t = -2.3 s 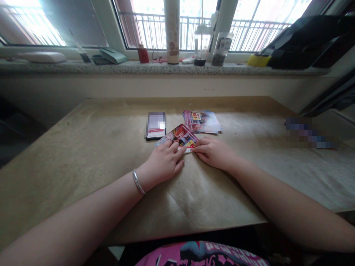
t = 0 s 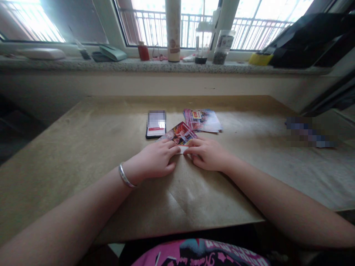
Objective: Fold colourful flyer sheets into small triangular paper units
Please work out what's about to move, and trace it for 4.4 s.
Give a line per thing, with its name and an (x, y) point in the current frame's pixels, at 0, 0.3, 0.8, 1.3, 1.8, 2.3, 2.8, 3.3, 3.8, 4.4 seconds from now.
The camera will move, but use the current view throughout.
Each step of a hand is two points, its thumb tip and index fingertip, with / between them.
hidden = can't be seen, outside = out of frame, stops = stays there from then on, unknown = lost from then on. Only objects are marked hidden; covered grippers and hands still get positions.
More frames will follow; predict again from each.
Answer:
colourful flyer sheet: (182, 137) (182, 137) (181, 138) (180, 139) (179, 140) (179, 140) (181, 141) (181, 141) (182, 141) (193, 151)
left hand: (174, 162)/(181, 154) (173, 165)/(183, 154) (169, 161)/(181, 156) (163, 160)/(177, 159) (160, 158)/(172, 160) (156, 157)/(167, 162) (157, 157)/(168, 162) (161, 156)/(168, 163) (168, 154)/(169, 152) (173, 151)/(182, 149)
right hand: (194, 157)/(185, 156) (193, 156)/(184, 155) (194, 155)/(184, 155) (195, 155)/(184, 155) (195, 155)/(185, 155) (198, 154)/(188, 155) (210, 148)/(201, 151) (216, 146)/(208, 150) (214, 141)/(209, 144) (203, 146)/(195, 145)

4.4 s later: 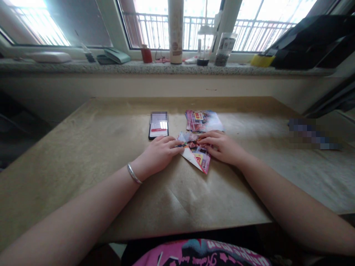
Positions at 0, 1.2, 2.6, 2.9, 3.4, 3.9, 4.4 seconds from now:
colourful flyer sheet: (195, 151) (189, 150) (195, 146) (197, 146) (200, 145) (198, 145) (194, 145)
left hand: (176, 152)/(185, 150) (184, 161)/(180, 156) (181, 158)/(188, 153) (180, 160)/(188, 150) (181, 158)/(190, 152) (181, 163)/(192, 152) (182, 161)/(191, 154)
right hand: (206, 147)/(198, 146) (204, 159)/(194, 148) (204, 150)/(209, 156) (205, 147)/(210, 149) (209, 143)/(212, 146) (205, 142)/(202, 139) (197, 147)/(199, 149)

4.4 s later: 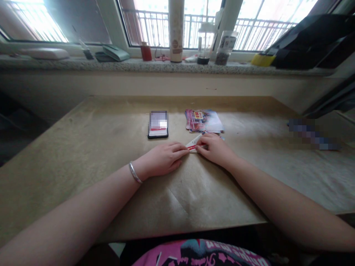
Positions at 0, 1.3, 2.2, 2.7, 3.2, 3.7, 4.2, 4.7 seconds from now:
left hand: (181, 160)/(191, 153) (181, 157)/(187, 153) (178, 157)/(186, 154) (176, 157)/(183, 154) (170, 157)/(179, 156) (177, 157)/(185, 154) (178, 156)/(185, 153) (174, 156)/(183, 154)

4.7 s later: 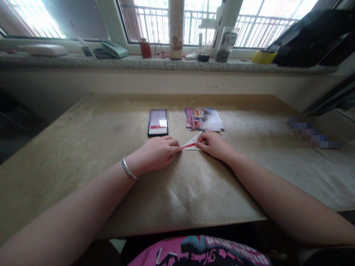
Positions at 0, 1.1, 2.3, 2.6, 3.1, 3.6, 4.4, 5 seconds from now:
right hand: (197, 144)/(200, 146) (190, 144)/(192, 146) (189, 152)/(183, 152) (192, 152)/(183, 151) (196, 153)/(188, 153) (199, 150)/(193, 155) (202, 148)/(198, 151) (211, 146)/(203, 150)

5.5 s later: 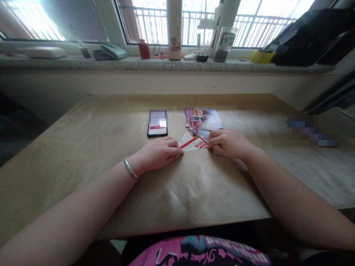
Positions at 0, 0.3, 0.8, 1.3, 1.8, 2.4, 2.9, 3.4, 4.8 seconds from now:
colourful flyer sheet: (194, 141) (194, 141) (193, 141) (190, 141) (188, 142) (188, 142) (188, 142) (190, 141) (187, 148)
left hand: (177, 154)/(184, 154) (177, 153)/(184, 154) (180, 156)/(186, 153) (177, 158)/(183, 156) (171, 156)/(176, 158) (162, 156)/(171, 160) (159, 156)/(169, 161) (174, 151)/(181, 148) (181, 163)/(187, 150)
right hand: (214, 145)/(209, 150) (216, 145)/(210, 150) (207, 145)/(201, 146) (201, 150)/(193, 152) (203, 150)/(194, 153) (203, 149)/(194, 153) (203, 149)/(195, 153) (200, 146)/(200, 141) (203, 142)/(201, 144)

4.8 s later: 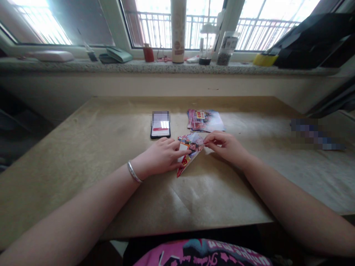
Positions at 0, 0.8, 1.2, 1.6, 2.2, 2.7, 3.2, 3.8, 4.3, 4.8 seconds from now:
colourful flyer sheet: (190, 149) (192, 149) (189, 148) (189, 148) (188, 145) (188, 143) stops
left hand: (184, 165)/(190, 152) (181, 157)/(184, 152) (176, 151)/(178, 151) (178, 153)/(182, 152) (176, 153)/(178, 148) (171, 151)/(171, 148) (171, 148)/(168, 151) (175, 150)/(164, 152) (170, 151)/(163, 153) (168, 147)/(166, 148)
right hand: (206, 144)/(204, 146) (213, 146)/(208, 147) (213, 144)/(207, 146) (209, 150)/(197, 149) (205, 150)/(197, 150) (206, 149)/(200, 151) (206, 145)/(208, 150) (199, 147)/(206, 145) (210, 146)/(209, 146) (210, 147)/(210, 147)

